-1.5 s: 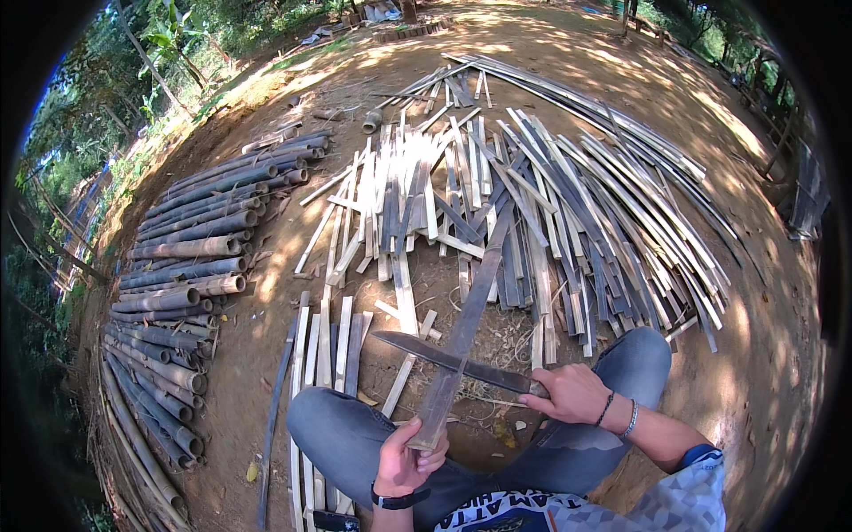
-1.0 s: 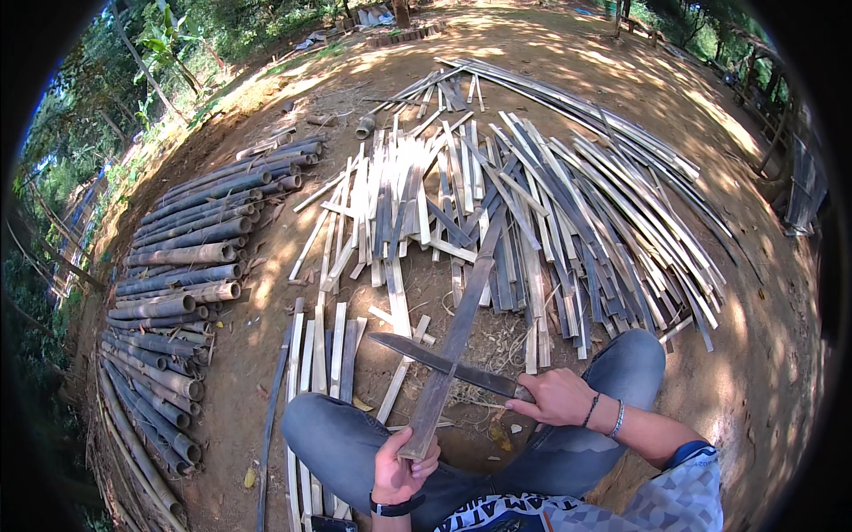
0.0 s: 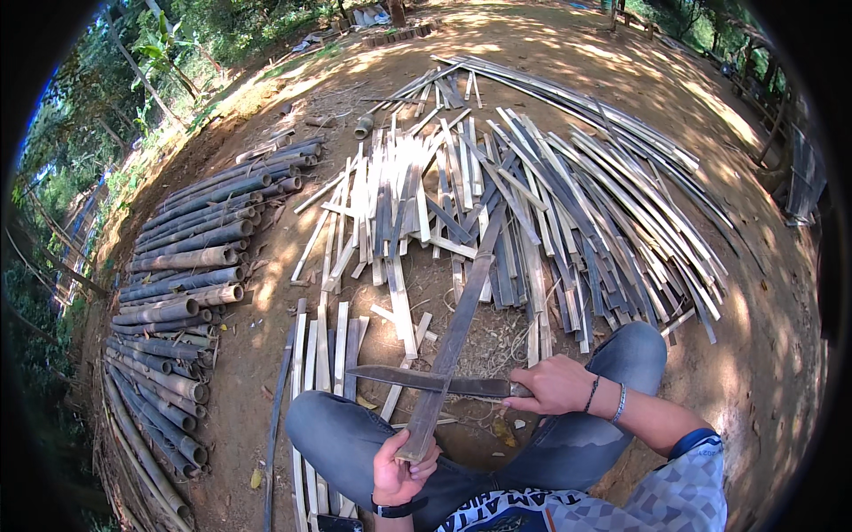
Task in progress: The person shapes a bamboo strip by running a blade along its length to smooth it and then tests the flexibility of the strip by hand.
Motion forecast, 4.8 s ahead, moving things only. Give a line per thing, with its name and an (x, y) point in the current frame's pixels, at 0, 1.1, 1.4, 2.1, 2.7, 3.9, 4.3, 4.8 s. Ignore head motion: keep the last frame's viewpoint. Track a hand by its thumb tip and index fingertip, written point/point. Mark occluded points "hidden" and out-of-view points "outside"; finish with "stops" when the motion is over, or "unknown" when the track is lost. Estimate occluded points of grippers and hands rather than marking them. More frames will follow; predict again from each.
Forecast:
machete with dark blade: (446, 384) (480, 318) (484, 307) (497, 295) (498, 290) (506, 270) (505, 279) (512, 264)
long dark bamboo strip: (458, 330) (456, 335) (462, 331) (468, 317) stops
left hand: (401, 431)/(431, 432) (381, 459)/(409, 454) (387, 459)/(412, 458) (389, 458)/(408, 467) (386, 455)/(401, 466) (395, 453)/(408, 463) stops
right hand: (510, 396)/(532, 380) (521, 342)/(540, 329) (527, 328)/(543, 314) (534, 308)/(549, 299) (537, 302)/(550, 292) (539, 287)/(555, 280) (539, 293)/(557, 284) (545, 284)/(561, 275)

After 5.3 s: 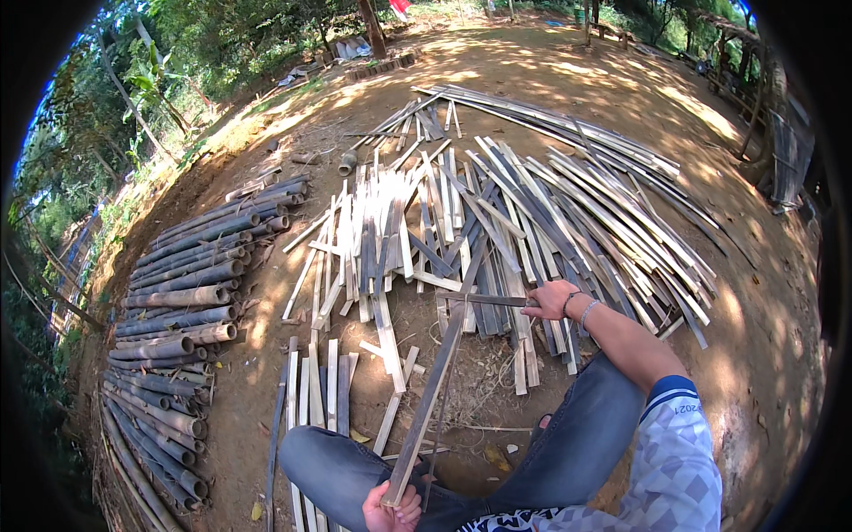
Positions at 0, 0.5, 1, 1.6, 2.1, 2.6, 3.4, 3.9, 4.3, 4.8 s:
machete with dark blade: (490, 299) (496, 292) (490, 294) (490, 298) (502, 278) (520, 284) (409, 341) (423, 347) (435, 346) (434, 360)
long dark bamboo strip: (446, 350) (439, 351) (429, 362) (404, 358) (365, 298) (344, 283) (347, 328) (342, 357) (336, 359) (329, 379)
left hand: (383, 483)/(397, 493) (362, 481)/(387, 478) (320, 500)/(348, 512) (317, 464)/(312, 455) (279, 338)/(252, 320) (292, 316)/(253, 279) (172, 391)/(198, 377) (146, 446)/(169, 430) (142, 448)/(164, 427) (132, 477)/(157, 463)
right hand: (524, 313)/(541, 304) (526, 308)/(544, 304) (521, 309)/(538, 305) (522, 310)/(540, 308) (537, 296)/(553, 297) (555, 301)/(574, 296) (434, 395)/(444, 395) (437, 394)/(448, 404) (448, 393)/(459, 402) (448, 403)/(459, 412)

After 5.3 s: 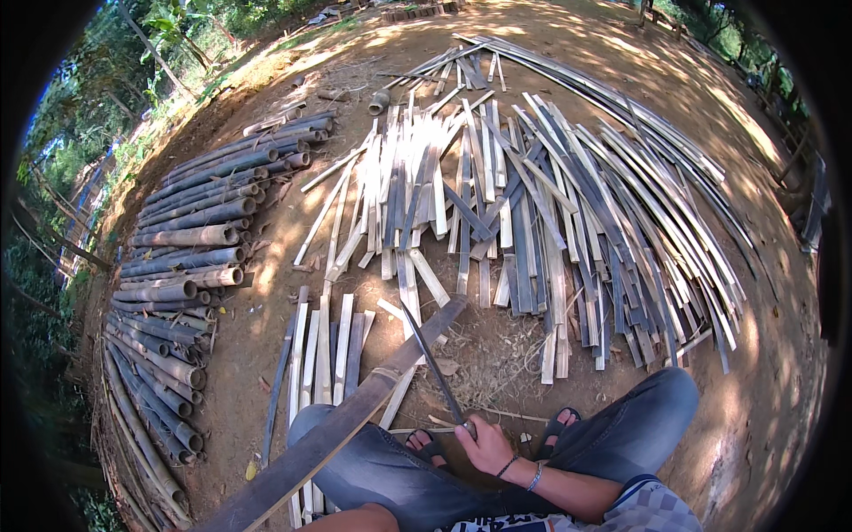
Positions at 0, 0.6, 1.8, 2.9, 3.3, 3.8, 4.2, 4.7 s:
machete with dark blade: (434, 367) (437, 376) (453, 372) (519, 289) (513, 293) (505, 293) (503, 293) (491, 293)
long dark bamboo strip: (349, 415) (321, 409) (308, 416) (443, 335) (431, 347) (425, 350) (419, 352) (418, 365)
right hand: (458, 429)/(467, 429) (454, 435)/(464, 435) (461, 407)/(468, 419) (515, 346)/(518, 362) (509, 349)/(513, 363) (505, 353)/(507, 366) (505, 353)/(509, 367) (503, 370)/(500, 370)

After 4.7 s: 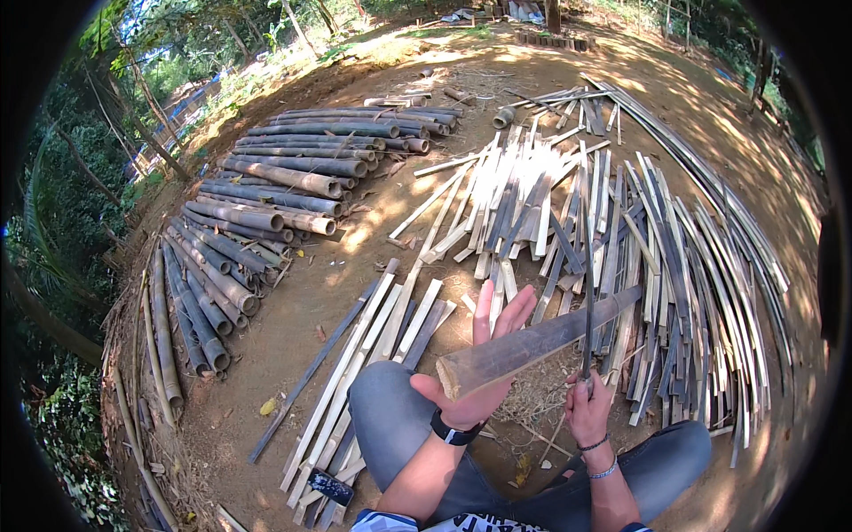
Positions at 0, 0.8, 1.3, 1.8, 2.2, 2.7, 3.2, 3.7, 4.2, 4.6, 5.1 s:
machete with dark blade: (588, 313) (447, 361) (450, 364) (436, 359) (440, 357) (508, 222) (450, 216) (660, 298) (669, 305) (675, 306) (612, 287)
long dark bamboo strip: (546, 338) (510, 339) (519, 337) (519, 330) (521, 332) (519, 331) (514, 331) (569, 343) (598, 341) (546, 319) (515, 277)
left hand: (401, 380)/(488, 285) (417, 352)/(491, 277) (422, 353)/(491, 276) (417, 343)/(492, 275) (424, 335)/(494, 276) (417, 343)/(492, 281) (416, 348)/(506, 289) (494, 339)/(542, 297) (477, 322)/(528, 332) (310, 343)/(340, 366) (310, 368)/(355, 377)
right hand: (578, 381)/(571, 383) (502, 443)/(525, 411) (503, 444)/(527, 414) (495, 439)/(519, 409) (495, 434)/(522, 408) (472, 390)/(496, 367) (452, 373)/(461, 347) (579, 451)/(584, 427) (607, 423)/(602, 419) (624, 387)/(624, 391) (578, 375)/(580, 380)

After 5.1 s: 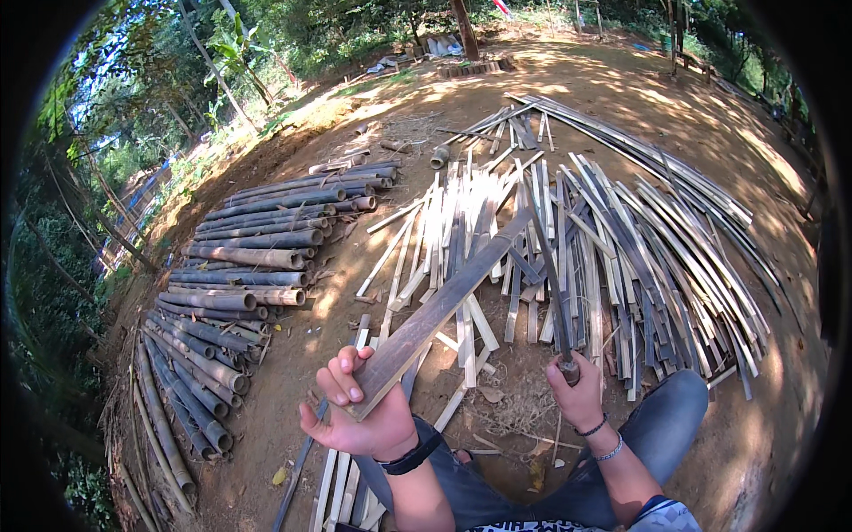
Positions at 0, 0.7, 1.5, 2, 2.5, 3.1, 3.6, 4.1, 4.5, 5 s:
machete with dark blade: (554, 282) (505, 310) (466, 454) (476, 428) (469, 432) (478, 411) (455, 460) (462, 427) (453, 458) (449, 467)
long dark bamboo strip: (450, 297) (508, 336) (495, 336) stops
left hand: (301, 408)/(339, 409) (447, 412)/(465, 384) (469, 402)/(486, 415) (472, 408)/(486, 421) (470, 404)/(484, 418) (471, 404)/(485, 418) (468, 403)/(482, 418) (468, 406)/(482, 421) (467, 402)/(491, 419) (469, 400)/(479, 416)
right hand: (546, 368)/(551, 373) (494, 374)/(498, 382) (535, 470)/(545, 452) (539, 449)/(552, 436) (539, 456)/(550, 448) (539, 451)/(552, 442) (534, 468)/(544, 453) (534, 454)/(543, 446) (533, 469)/(544, 454) (533, 477)/(542, 461)

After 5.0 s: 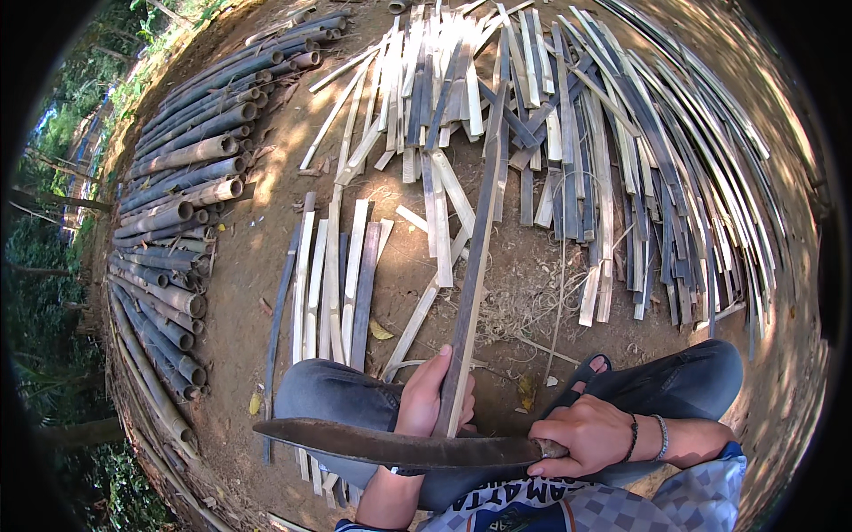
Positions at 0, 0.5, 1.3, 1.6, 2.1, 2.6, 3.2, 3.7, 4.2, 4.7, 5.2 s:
machete with dark blade: (419, 451) (423, 441) (420, 450) (422, 454) (427, 419) (433, 408) (436, 393) (442, 383) (449, 357) (456, 329) (460, 337)
right hand: (531, 477)/(543, 442) (538, 477)/(548, 443) (534, 476)/(548, 440) (536, 478)/(549, 441) (538, 462)/(555, 431) (538, 446)/(554, 419) (539, 431)/(553, 408) (540, 428)/(554, 404) (541, 414)/(554, 392) (540, 389)/(553, 372) (546, 378)/(559, 364)

